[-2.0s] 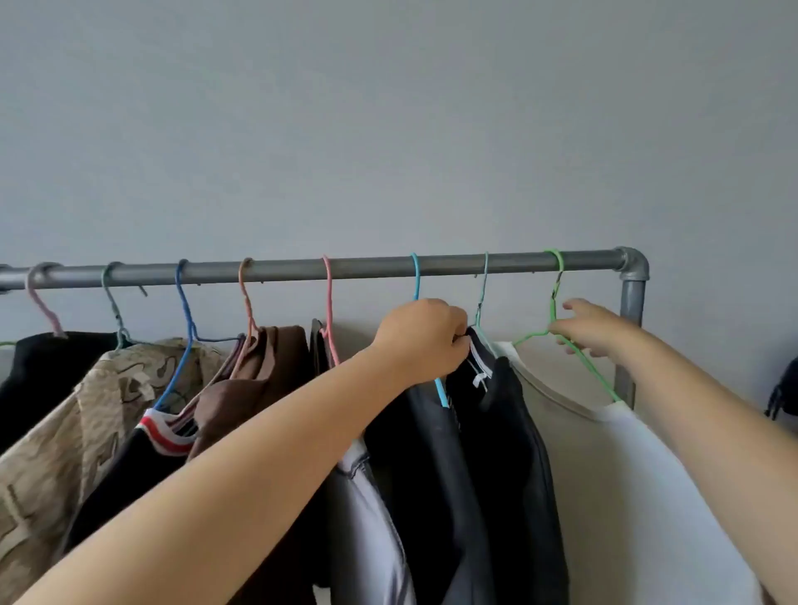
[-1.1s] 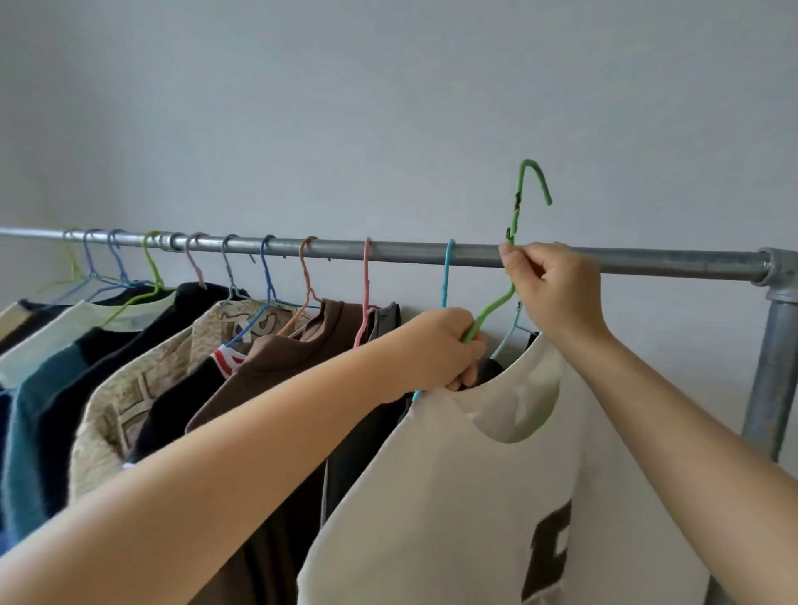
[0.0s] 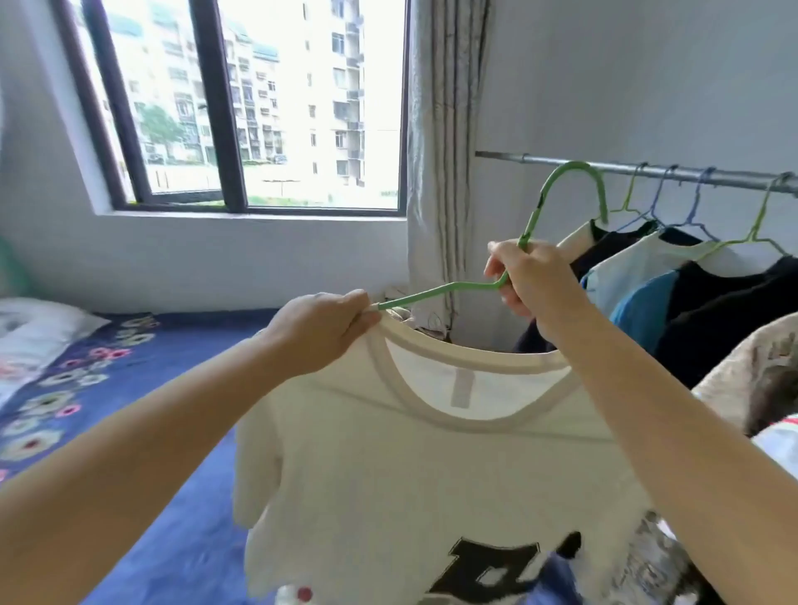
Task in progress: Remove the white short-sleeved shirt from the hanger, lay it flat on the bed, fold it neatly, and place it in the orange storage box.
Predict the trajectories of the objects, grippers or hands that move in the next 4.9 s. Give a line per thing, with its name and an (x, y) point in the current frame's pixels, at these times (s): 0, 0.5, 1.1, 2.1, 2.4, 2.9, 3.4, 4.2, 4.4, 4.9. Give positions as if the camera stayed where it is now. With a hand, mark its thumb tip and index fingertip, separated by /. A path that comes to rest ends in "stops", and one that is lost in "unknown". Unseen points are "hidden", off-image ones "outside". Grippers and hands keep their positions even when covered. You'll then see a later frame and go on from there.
white printed T-shirt: (436, 486) (347, 359) (323, 313) (302, 351) (289, 364) (304, 406) (321, 443) (302, 445) (279, 427) (147, 447)
green wire hanger: (499, 287) (382, 230) (363, 228) (333, 268) (366, 263) (448, 326) (421, 489) (357, 421) stops
left hand: (378, 298)/(350, 313) (302, 225)/(289, 248) (264, 205)/(254, 221) (272, 236)/(273, 251) (264, 244)/(270, 260) (298, 308)/(297, 320) (333, 381)/(328, 393) (281, 374)/(278, 370) (244, 350)/(244, 352) (62, 324)/(60, 317)
right hand: (488, 245)/(491, 270) (370, 243)/(367, 242) (367, 221)/(367, 234) (354, 253)/(349, 265) (398, 238)/(386, 241) (456, 319)/(445, 324) (423, 454)/(419, 462) (321, 417)/(312, 419) (286, 397)/(267, 389) (139, 411)/(118, 404)

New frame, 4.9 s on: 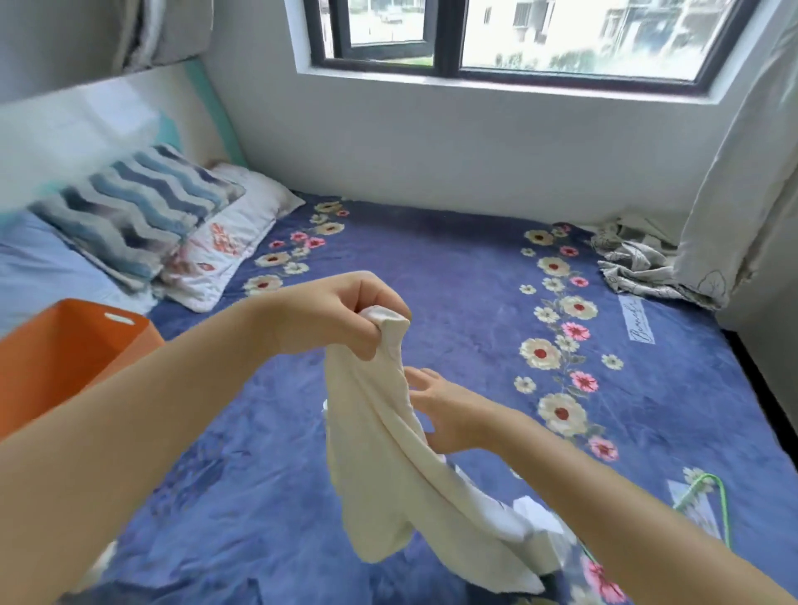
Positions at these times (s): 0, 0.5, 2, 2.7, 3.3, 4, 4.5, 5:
white printed T-shirt: (405, 480) (161, 472) outside (269, 463) (337, 387) (365, 411) (370, 410) (364, 413)
left hand: (360, 354)/(355, 335) (63, 279)/(94, 257) outside (224, 299)/(206, 305) (307, 285)/(297, 297) (384, 360)/(383, 345) (387, 376)/(387, 353) (401, 388)/(404, 379)
right hand: (403, 433)/(372, 406) (294, 439)/(296, 439) outside/(352, 527) (428, 366)/(433, 361) (446, 314)/(451, 327) (470, 364)/(488, 379) (494, 375)/(496, 373) (486, 398)/(480, 403)

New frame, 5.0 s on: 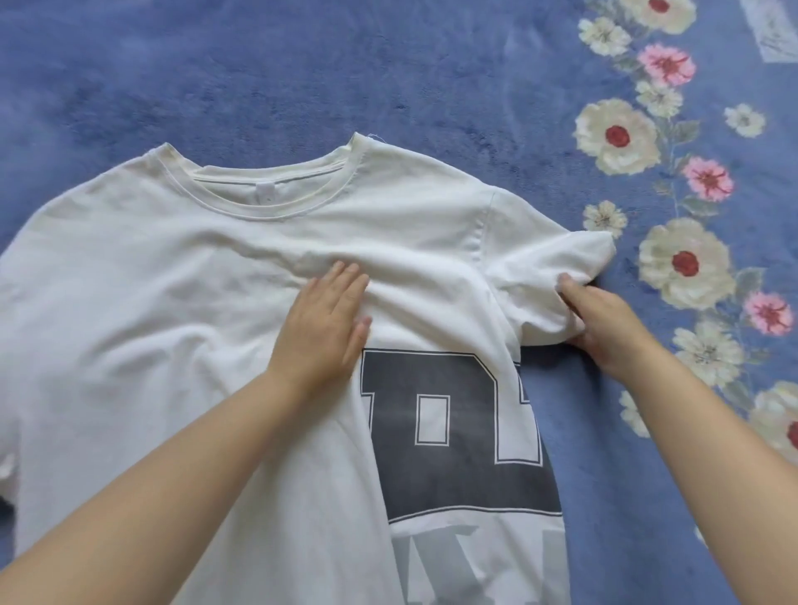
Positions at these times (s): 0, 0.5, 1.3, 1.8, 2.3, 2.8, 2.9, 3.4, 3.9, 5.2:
white printed T-shirt: (293, 399) (297, 411) (330, 388) (356, 335) (354, 340) (304, 363) (304, 368) (298, 408) (291, 429) (306, 384)
left hand: (361, 313)/(358, 282) (395, 337)/(358, 323) (368, 200)/(339, 184) (375, 145)/(375, 161) (384, 167)/(353, 123) (440, 309)/(413, 250) (437, 304)/(415, 253) (264, 326)/(256, 308) (274, 377)/(252, 298) (314, 300)/(291, 255)
right hand: (556, 276)/(546, 291) (603, 306)/(620, 317) (633, 272)/(647, 268) (538, 236)/(555, 209) (525, 217)/(558, 191) (560, 288)/(570, 281) (587, 298)/(579, 286) (405, 238)/(433, 205) (465, 365)/(447, 358) (444, 173)/(452, 179)

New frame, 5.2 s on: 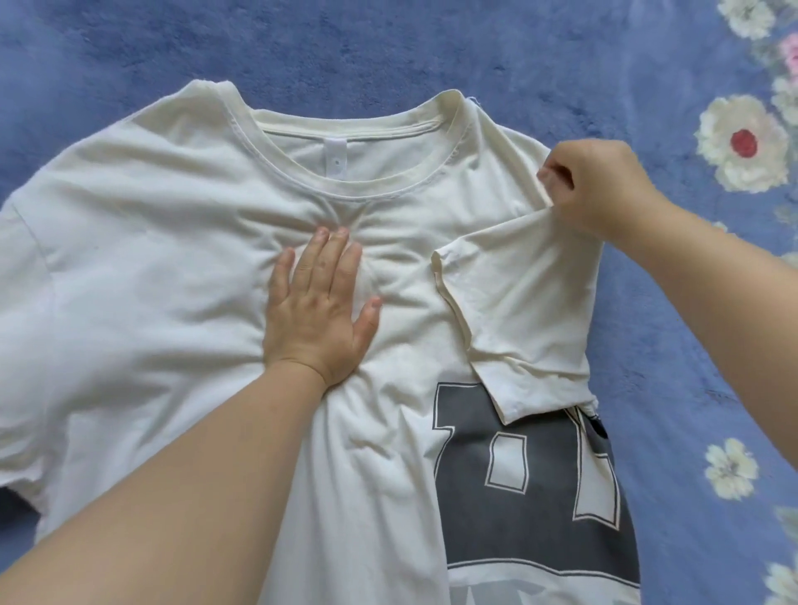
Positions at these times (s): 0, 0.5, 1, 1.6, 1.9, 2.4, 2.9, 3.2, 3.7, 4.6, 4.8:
white printed T-shirt: (349, 387) (348, 377) (359, 383) (357, 449) (357, 449) (333, 422) (302, 430) (299, 428) (221, 478) (352, 409) (383, 406)
left hand: (370, 292)/(348, 234) (368, 286)/(348, 230) (369, 283)/(348, 229) (287, 308)/(284, 274) outside (89, 375)/(99, 399) outside outside outside (11, 407)/outside (17, 409)/outside
right hand: (546, 159)/(549, 167) (516, 170)/(527, 179) (461, 313)/(480, 277) (451, 324)/(476, 277) (211, 361)/(237, 275) (177, 348)/(215, 273) (182, 335)/(223, 271) (173, 341)/(219, 271) (232, 311)/(222, 270) (233, 229)/(207, 246) (253, 249)/(257, 233)

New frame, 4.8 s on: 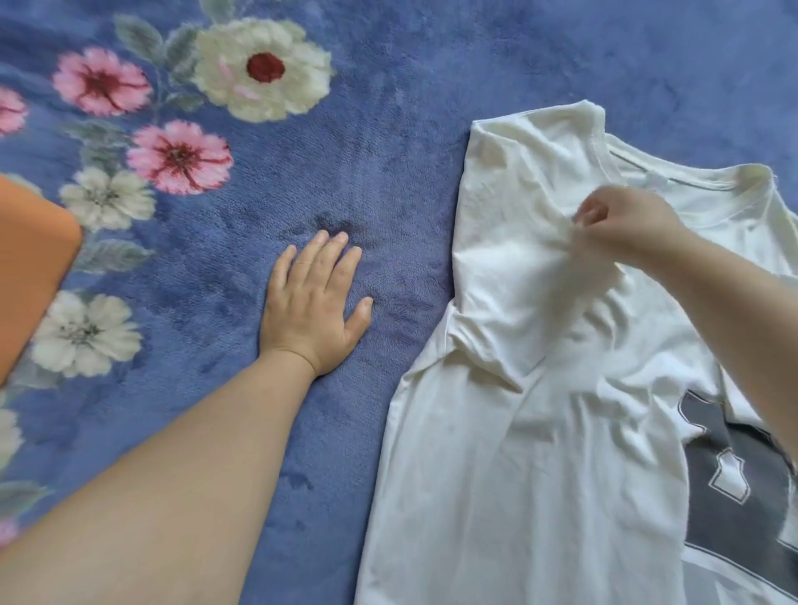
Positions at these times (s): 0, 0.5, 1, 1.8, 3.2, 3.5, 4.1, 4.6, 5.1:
white printed T-shirt: (592, 393) (582, 366) (567, 368) (567, 368) (613, 560) (621, 565) (615, 580) (588, 548) (595, 552)
left hand: (366, 295)/(346, 252) (363, 289)/(349, 245) (359, 286)/(347, 241) (359, 283)/(338, 244) outside outside outside outside outside
right hand: (579, 236)/(571, 224) (461, 113)/(437, 97) (470, 129)/(487, 88) (433, 315)/(440, 268) outside outside outside outside outside

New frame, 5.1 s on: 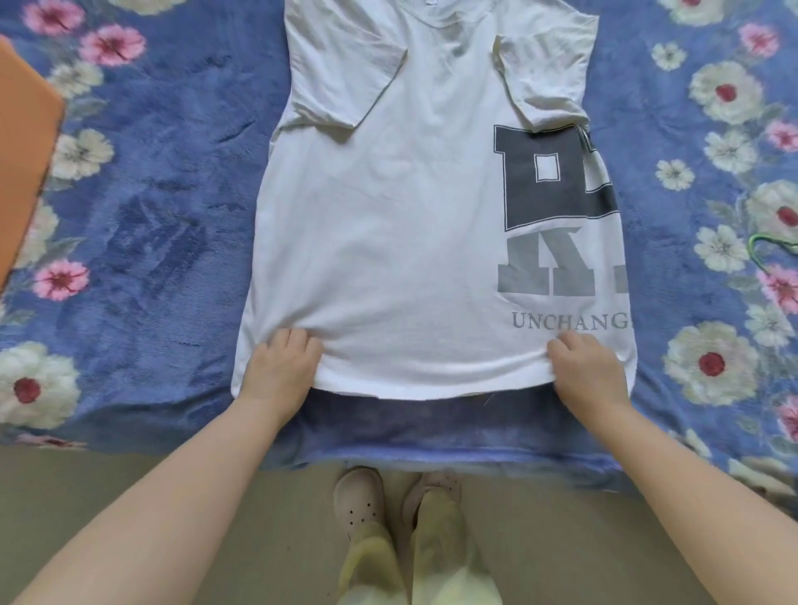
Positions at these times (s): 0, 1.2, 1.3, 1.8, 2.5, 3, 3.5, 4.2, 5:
white printed T-shirt: (436, 200) (450, 243) (454, 238) (450, 242) (440, 224) (446, 217) (446, 246) (446, 205) (443, 191)
left hand: (298, 362)/(305, 361) (278, 168)/(287, 184) (280, 147)/(287, 159) (370, 103)/(381, 105) (382, 75)/(385, 84) (391, 80)/(396, 68) (344, 157)/(337, 149) (340, 67)/(328, 70) (390, 94)/(384, 72)
right hand: (575, 369)/(563, 369) (643, 221)/(628, 236) (644, 205)/(634, 219) (552, 140)/(527, 134) (525, 103)/(518, 116) (529, 92)/(528, 98) (561, 210)/(555, 198) (629, 121)/(633, 116) (608, 121)/(643, 125)

